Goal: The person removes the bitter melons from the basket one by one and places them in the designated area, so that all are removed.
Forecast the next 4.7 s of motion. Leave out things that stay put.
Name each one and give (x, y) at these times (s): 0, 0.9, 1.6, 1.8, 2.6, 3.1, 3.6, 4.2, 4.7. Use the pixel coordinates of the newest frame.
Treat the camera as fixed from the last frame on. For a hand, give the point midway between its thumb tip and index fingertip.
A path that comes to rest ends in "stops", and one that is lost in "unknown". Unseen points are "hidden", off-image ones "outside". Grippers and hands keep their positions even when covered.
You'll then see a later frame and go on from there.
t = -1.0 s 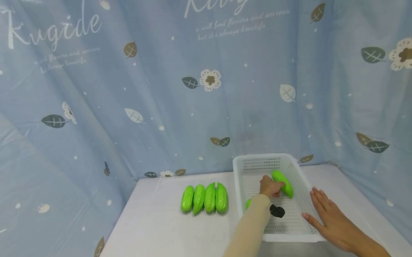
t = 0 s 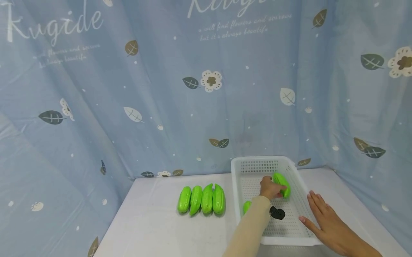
green bitter melon: (282, 185) (278, 178) (273, 171) (269, 170) (249, 171) (230, 176) (208, 178) (183, 181) (173, 188)
left hand: (280, 185) (278, 178) (271, 172) (265, 171) (243, 172) (225, 178) (201, 182) (176, 186) (166, 192)

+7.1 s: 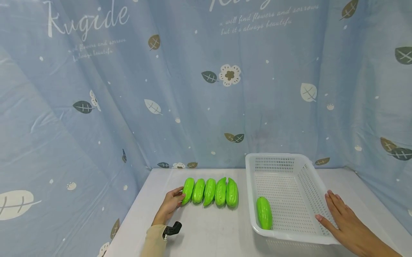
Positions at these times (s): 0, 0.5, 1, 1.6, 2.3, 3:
left hand: (182, 193) (174, 189) (178, 180) (200, 177) (246, 192) (273, 200)

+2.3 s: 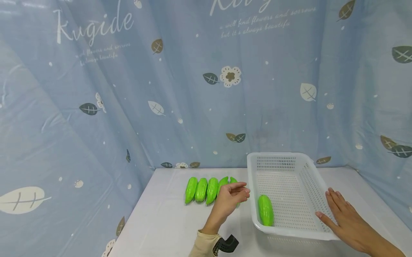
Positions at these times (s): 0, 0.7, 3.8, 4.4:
green bitter melon: (266, 211) (266, 211) (285, 209) (290, 205)
left hand: (247, 189) (274, 197) (288, 215) (289, 203)

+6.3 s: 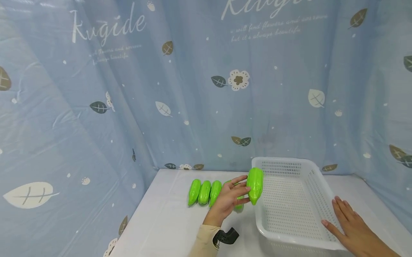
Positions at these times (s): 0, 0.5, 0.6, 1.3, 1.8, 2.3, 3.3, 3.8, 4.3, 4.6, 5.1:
green bitter melon: (255, 185) (236, 177) (234, 177) (225, 175) (219, 174) (207, 175) (188, 176) (182, 178) (182, 182) (182, 184) (183, 186)
left hand: (249, 184) (228, 178) (226, 178) (217, 175) (211, 175) (200, 175) (180, 177) (175, 179) (174, 183) (174, 185) (175, 188)

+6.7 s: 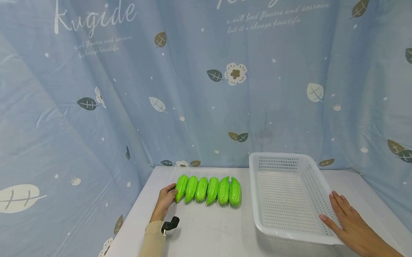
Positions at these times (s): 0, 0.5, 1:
left hand: (174, 188) (173, 188) (164, 186)

